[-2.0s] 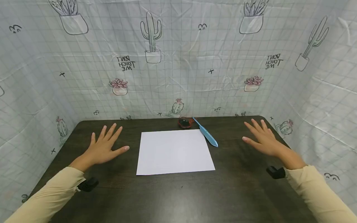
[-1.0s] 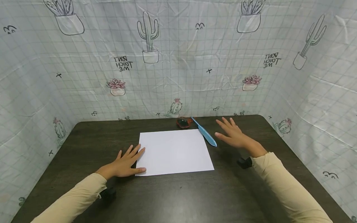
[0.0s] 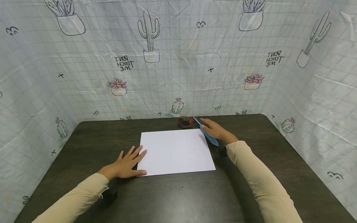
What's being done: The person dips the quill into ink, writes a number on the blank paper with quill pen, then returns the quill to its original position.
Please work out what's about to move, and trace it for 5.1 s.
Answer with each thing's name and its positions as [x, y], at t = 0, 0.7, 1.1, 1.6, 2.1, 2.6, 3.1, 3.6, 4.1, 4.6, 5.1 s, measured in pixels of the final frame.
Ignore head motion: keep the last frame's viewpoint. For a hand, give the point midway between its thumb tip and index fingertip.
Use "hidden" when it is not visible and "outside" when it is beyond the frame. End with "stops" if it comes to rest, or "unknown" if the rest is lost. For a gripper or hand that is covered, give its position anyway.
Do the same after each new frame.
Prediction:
blue feather quill pen: [206, 133] [206, 132] [206, 133] [205, 133] [206, 132] [201, 128] [204, 124] [218, 117] [218, 118] [220, 118] [214, 117]
right hand: [207, 122] [202, 125] [204, 127] [205, 127] [207, 123] [209, 119] [210, 117] [212, 115] [211, 117] [210, 117] [204, 118]

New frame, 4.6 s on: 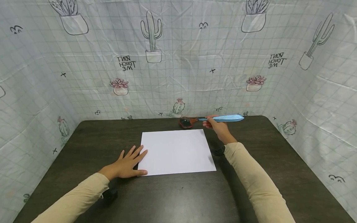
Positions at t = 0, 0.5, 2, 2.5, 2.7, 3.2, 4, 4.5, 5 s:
blue feather quill pen: [221, 119] [216, 118] [200, 115] [198, 115] stops
right hand: [212, 118] [206, 119] [196, 121] stops

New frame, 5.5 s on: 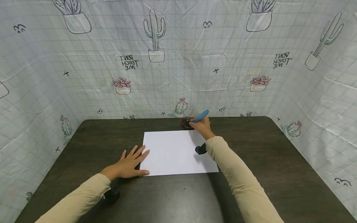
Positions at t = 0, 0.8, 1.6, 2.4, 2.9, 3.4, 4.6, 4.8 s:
blue feather quill pen: [199, 117] [201, 118] [193, 133] [193, 134] [192, 135] [189, 137] [190, 144] [193, 144]
right hand: [197, 122] [195, 124] [188, 138] [188, 139] [188, 140] [184, 142] [185, 152] [187, 152]

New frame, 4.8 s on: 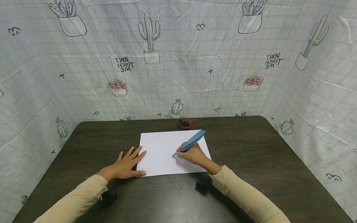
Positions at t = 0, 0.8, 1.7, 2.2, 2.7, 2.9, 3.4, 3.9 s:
right hand: [183, 152] [188, 150] [186, 146] [183, 147] [180, 148] [179, 149] [179, 149] [180, 142]

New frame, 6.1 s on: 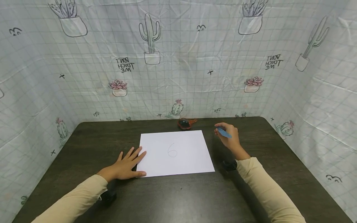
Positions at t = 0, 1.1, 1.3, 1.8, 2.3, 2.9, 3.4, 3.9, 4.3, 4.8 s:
blue feather quill pen: [223, 132] [219, 138] [218, 138] [218, 134] [213, 133] [208, 132] [207, 132] [205, 132] [205, 132] hidden
right hand: [220, 127] [222, 123] [223, 124] [219, 123] [213, 125] [209, 125] [208, 125] stops

